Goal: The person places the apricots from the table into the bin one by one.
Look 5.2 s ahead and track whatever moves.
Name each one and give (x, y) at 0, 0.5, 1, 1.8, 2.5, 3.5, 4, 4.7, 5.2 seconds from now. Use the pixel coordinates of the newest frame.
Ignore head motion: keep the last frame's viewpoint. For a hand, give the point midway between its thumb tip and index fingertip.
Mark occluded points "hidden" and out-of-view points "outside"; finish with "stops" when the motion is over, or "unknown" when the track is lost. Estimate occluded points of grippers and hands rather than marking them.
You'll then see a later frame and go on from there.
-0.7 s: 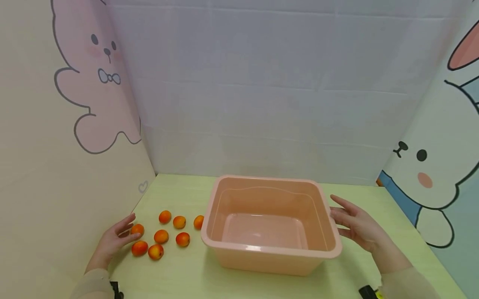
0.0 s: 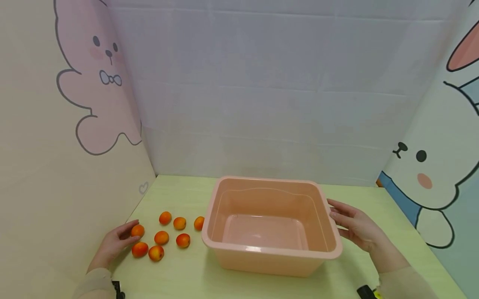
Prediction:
small orange apricot: (138, 232) (135, 232) (135, 222) (168, 202) (204, 185) (264, 166) (289, 183) (294, 205) (293, 210)
left hand: (139, 229) (136, 230) (136, 220) (168, 199) (204, 184) (264, 167) (290, 184) (294, 206) (293, 212)

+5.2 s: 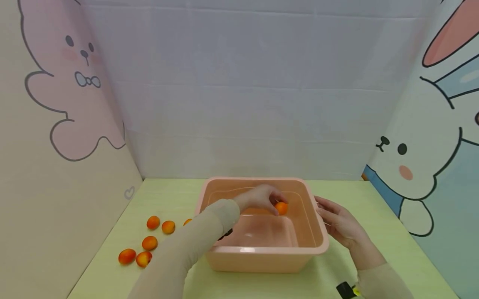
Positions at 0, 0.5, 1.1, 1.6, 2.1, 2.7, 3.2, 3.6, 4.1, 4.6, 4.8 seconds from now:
small orange apricot: (281, 208) (281, 210) (277, 226) stops
left hand: (282, 210) (282, 211) (287, 189) (259, 171) (216, 169) (171, 188) (145, 213) (136, 228) (133, 243) (130, 249) (130, 250)

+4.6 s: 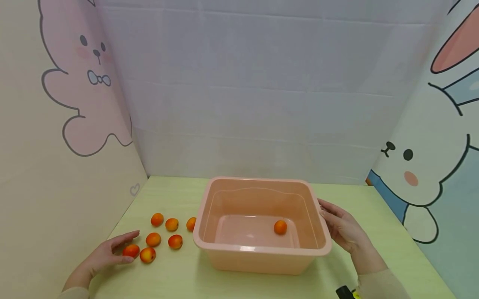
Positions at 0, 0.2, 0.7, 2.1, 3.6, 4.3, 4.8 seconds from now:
red-orange apricot: (131, 252) (131, 252) (131, 251) (134, 229) (198, 176) (237, 157) (269, 165)
left hand: (135, 245) (135, 246) (134, 249) (135, 227) (199, 176) (238, 157) (271, 164)

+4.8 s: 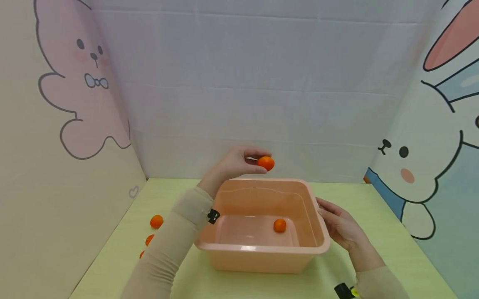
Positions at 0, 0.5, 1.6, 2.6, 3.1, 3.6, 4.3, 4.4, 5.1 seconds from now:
red-orange apricot: (266, 164) (280, 184) (285, 218) (281, 243) stops
left hand: (267, 163) (281, 185) (287, 220) (291, 219) (288, 206) (250, 180) (194, 180) (186, 182) (147, 208)

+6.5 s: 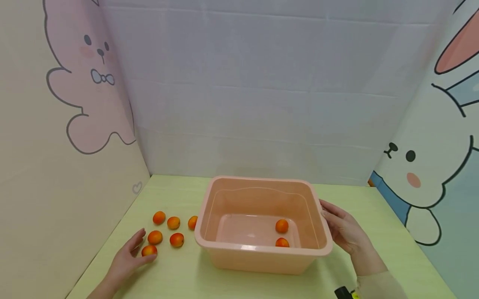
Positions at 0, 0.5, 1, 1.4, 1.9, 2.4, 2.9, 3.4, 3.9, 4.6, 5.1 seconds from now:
yellow and red apricot: (150, 252) (149, 251) (147, 247) (144, 242) (149, 222) (165, 198) (186, 171) (213, 152) (247, 151) (278, 189) (281, 208)
left hand: (150, 242) (151, 246) (148, 246) (145, 240) (149, 220) (166, 196) (187, 170) (213, 152) (247, 151) (278, 190) (281, 209)

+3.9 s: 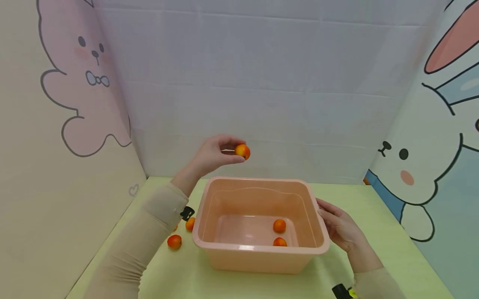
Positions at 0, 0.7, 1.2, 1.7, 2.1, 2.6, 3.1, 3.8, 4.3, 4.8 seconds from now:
yellow and red apricot: (242, 152) (274, 190) (278, 209) (277, 223) (222, 238) stops
left hand: (243, 152) (275, 190) (278, 209) (275, 223) (279, 214) (266, 185) (224, 175) (173, 191) (153, 213) (153, 230)

